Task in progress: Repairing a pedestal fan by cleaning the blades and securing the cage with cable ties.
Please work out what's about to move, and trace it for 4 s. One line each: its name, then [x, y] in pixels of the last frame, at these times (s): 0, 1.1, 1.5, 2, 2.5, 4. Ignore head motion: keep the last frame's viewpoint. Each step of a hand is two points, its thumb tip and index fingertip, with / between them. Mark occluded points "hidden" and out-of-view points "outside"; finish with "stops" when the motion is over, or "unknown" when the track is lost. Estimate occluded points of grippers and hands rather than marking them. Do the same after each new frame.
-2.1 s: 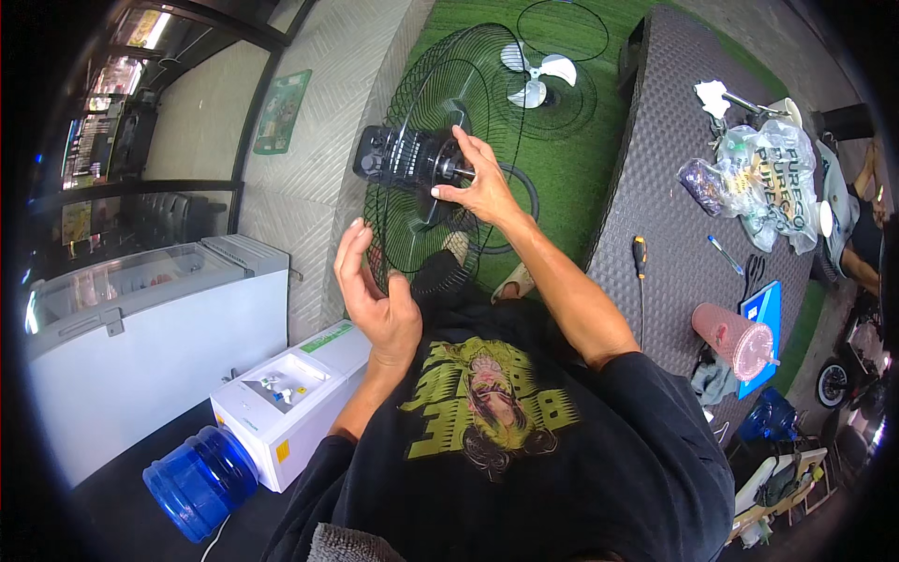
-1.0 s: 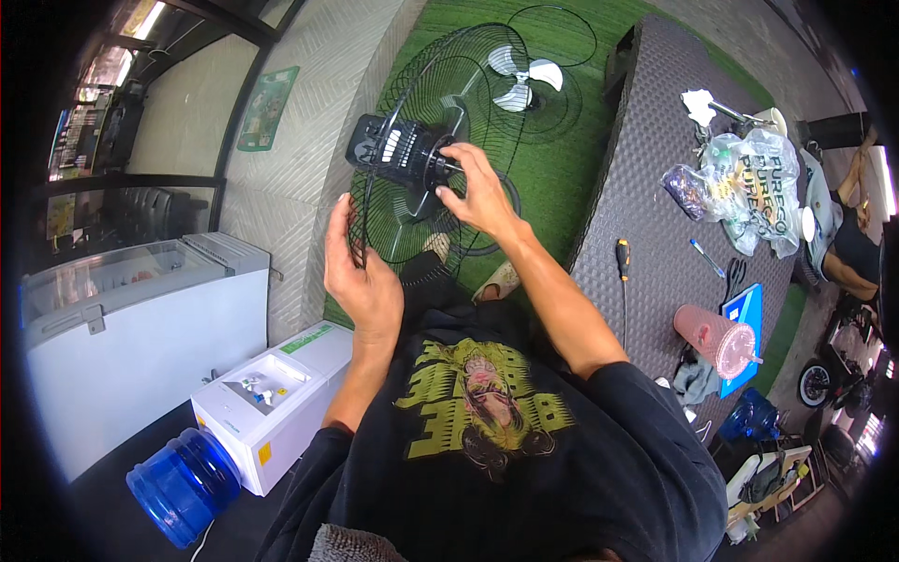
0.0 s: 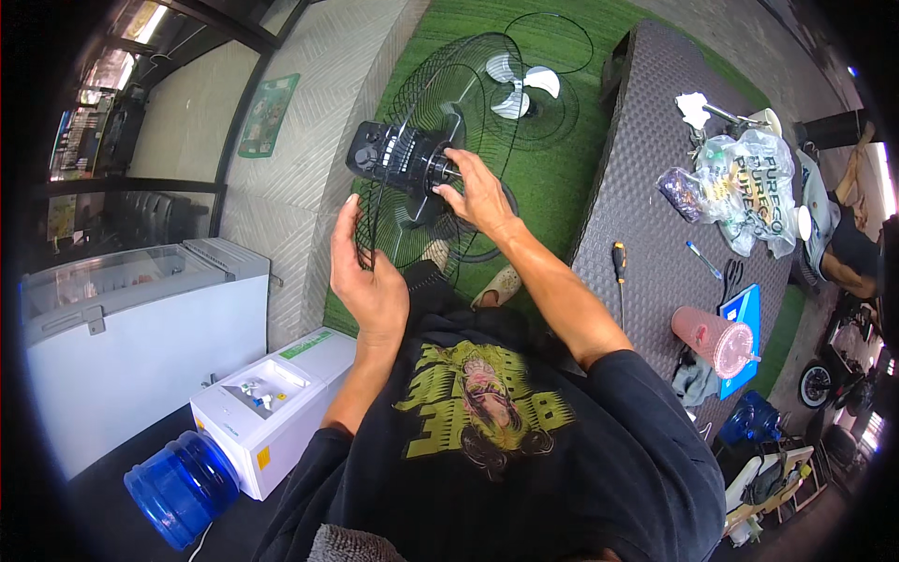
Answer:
black pedestal fan: [416, 160] [418, 167] [422, 165] [418, 166] [416, 167] [455, 185]
left hand: [372, 249]/[351, 200] [386, 242]/[364, 201] [385, 252]/[364, 201] [390, 258]/[365, 211] [403, 251]/[373, 203] [383, 132]/[394, 140]
right hand: [441, 188]/[451, 152] [443, 180]/[456, 150] [450, 172]/[463, 160] [459, 165]/[460, 182] [450, 167]/[462, 163] [477, 185]/[482, 188]

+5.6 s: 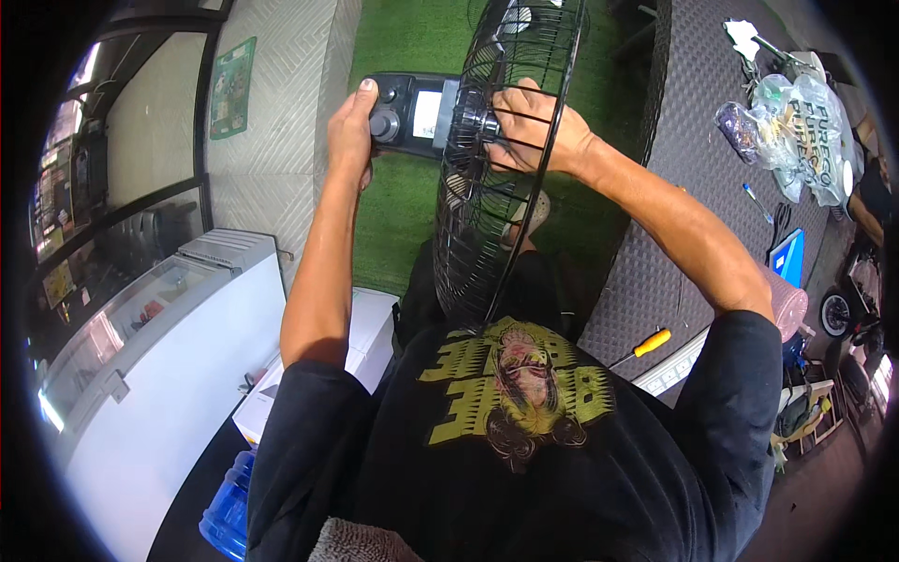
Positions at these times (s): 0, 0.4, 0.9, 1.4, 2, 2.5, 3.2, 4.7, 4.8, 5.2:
black pedestal fan: [464, 124] [461, 125] [442, 110] [442, 120] [466, 126] [469, 122] [477, 136] stops
gray towel: [362, 542] [362, 542] [362, 542] [362, 542] [362, 542] [362, 542] [362, 542] hidden hidden [387, 84]
left hand: [367, 84]/[389, 92] [367, 83]/[387, 92] [367, 79]/[382, 87] [360, 82]/[378, 89] [354, 81]/[375, 86] [345, 79]/[363, 74] [424, 196]/[430, 196] unknown
right hand: [490, 149]/[502, 105] [492, 144]/[512, 111] [485, 124]/[507, 113] [483, 114]/[511, 134] [446, 358]/[447, 285] [432, 333]/[433, 298] [517, 350]/[527, 334] [347, 227]/[362, 218] [331, 207]/[347, 196] [371, 57]/[377, 61]

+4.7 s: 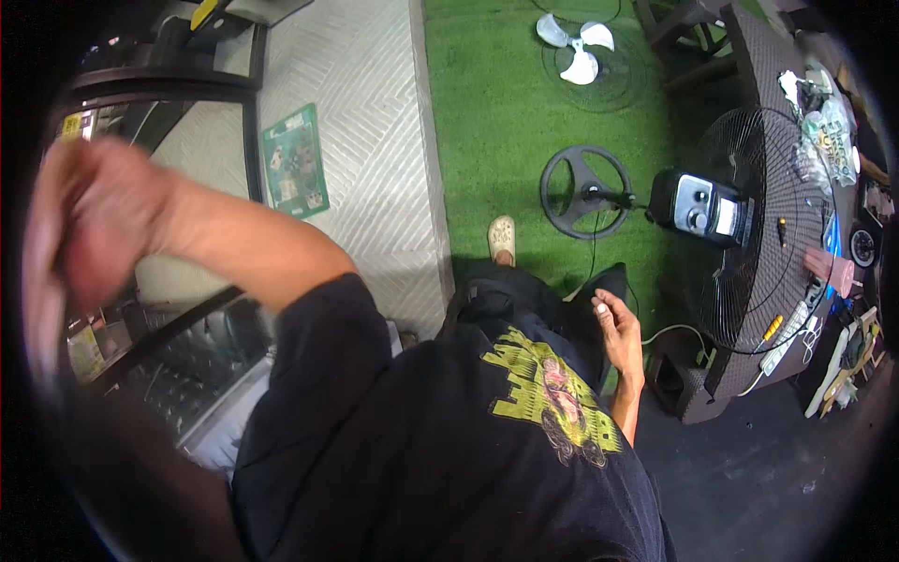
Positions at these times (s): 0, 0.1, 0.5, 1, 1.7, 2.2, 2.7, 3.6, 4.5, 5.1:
silver three-blade fan propeller: [576, 45] [576, 45] [576, 45] [576, 45] [583, 14] outside outside outside outside outside
gray towel: hidden [118, 317] [565, 141] [526, 210] [522, 149] [648, 61] hidden outside [734, 78] [647, 64]
right hand: [599, 306]/[598, 294] [593, 290]/[587, 276] [569, 134]/[559, 135] [560, 170]/[538, 166] [555, 138]/[539, 137] [654, 56]/[648, 54] unknown

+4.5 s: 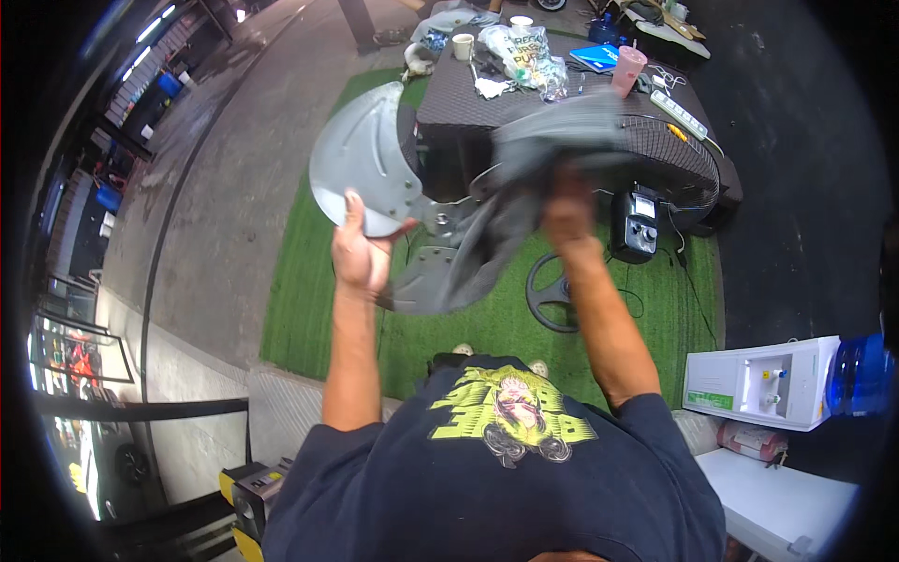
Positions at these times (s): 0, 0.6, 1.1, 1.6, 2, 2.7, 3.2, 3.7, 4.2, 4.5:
silver three-blade fan propeller: [441, 219] [458, 214] [379, 221] [455, 207] [496, 191] [500, 168] [555, 204] [715, 438] [630, 480] [710, 409]
gray towel: [527, 183] [525, 260] [432, 259] [568, 204] [598, 167] [395, 273] [569, 280] [565, 503] [635, 477] [663, 463]
left hand: [345, 196]/[370, 177] [439, 339]/[435, 309] [386, 224]/[365, 208] [441, 212]/[445, 186] [489, 187]/[493, 165] [490, 172]/[491, 156] [556, 192]/[580, 188] [698, 448]/[729, 445] [636, 461]/[654, 462] [716, 409]/[720, 414]
right hand: [542, 170]/[556, 133] [517, 241]/[518, 221] [464, 305]/[461, 294] [540, 216]/[509, 207] [645, 140]/[644, 122] [391, 216]/[358, 196] [546, 317]/[561, 281] [580, 508]/[593, 496] [629, 489]/[644, 470] [666, 490]/[681, 469]

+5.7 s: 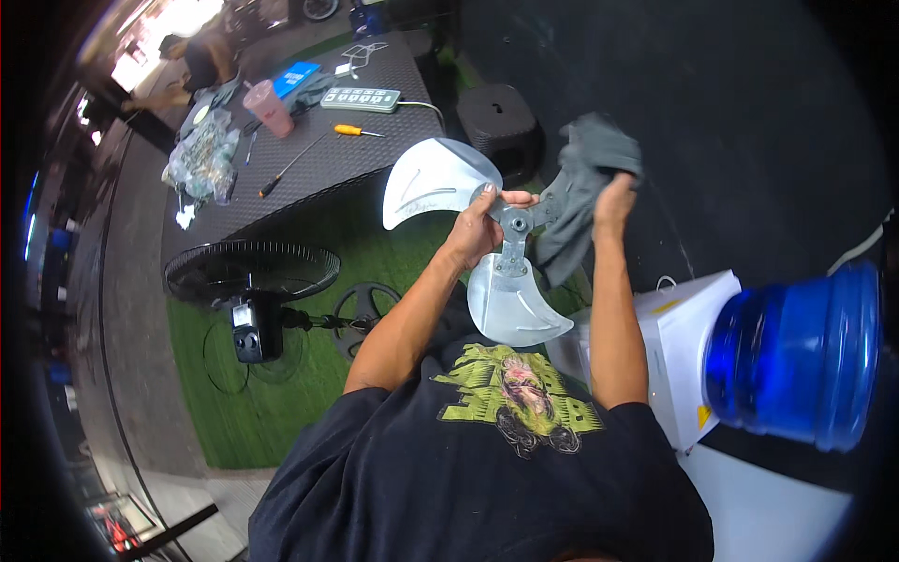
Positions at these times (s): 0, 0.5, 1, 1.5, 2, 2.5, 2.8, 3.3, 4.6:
silver three-blade fan propeller: [517, 223] [474, 93] [223, 103] [210, 161] [199, 183] [267, 120] [288, 91] [297, 83] [269, 174]
gray towel: [583, 190] [584, 136] [459, 59] [452, 67] [275, 124] hidden hidden hidden [251, 174]
left hand: [487, 179]/[527, 193] [453, 68]/[486, 71] [192, 75]/[207, 55] [182, 169]/[192, 153] [161, 209]/[176, 177] [224, 141]/[249, 116] [249, 187]/[257, 178] [271, 314]/[274, 313] [277, 295]/[285, 298]
right hand: [628, 162]/[607, 153] [619, 78]/[592, 71] outside/[440, 8] [444, 10]/[423, 18] [239, 66]/[236, 91] [289, 94]/[282, 123] [290, 94]/[280, 91] [297, 83]/[291, 81] [272, 168]/[265, 176]

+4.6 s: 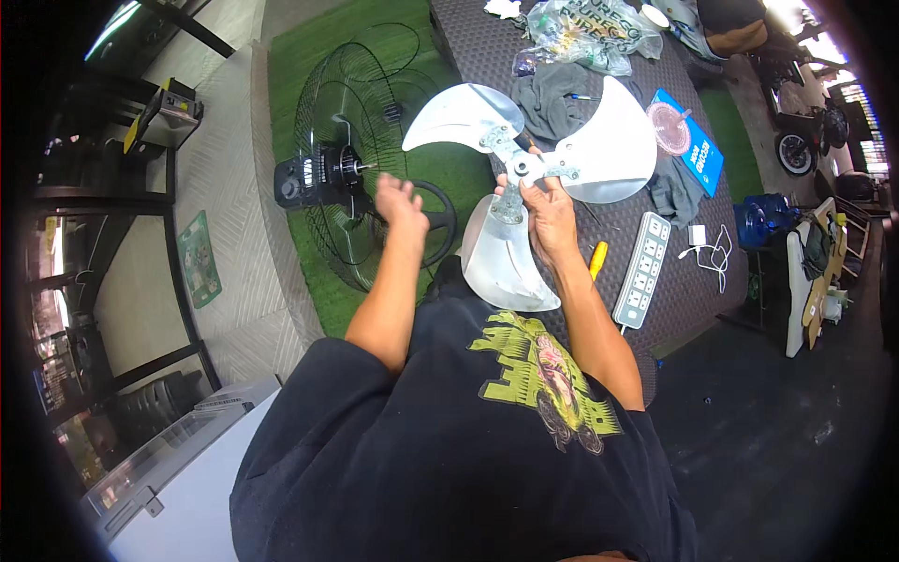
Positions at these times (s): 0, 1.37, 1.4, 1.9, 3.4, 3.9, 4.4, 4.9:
black pedestal fan: [334, 174] [334, 174] [334, 174] [334, 174] [361, 181] stops
silver three-blade fan propeller: [523, 167] [534, 162] [535, 163] [517, 159] [412, 166] [408, 167] [409, 167] [398, 172]
left hand: [384, 175]/[390, 176] [513, 176]/[520, 153] [510, 173]/[519, 150] [508, 172]/[505, 158] [304, 161]/[294, 157] stops
right hand: [525, 180]/[527, 154] [524, 188]/[513, 190] [529, 183]/[512, 198] [510, 190]/[500, 197] [404, 177]/[409, 158] [403, 175]/[406, 158] [403, 177]/[406, 158] [393, 181]/[397, 161]

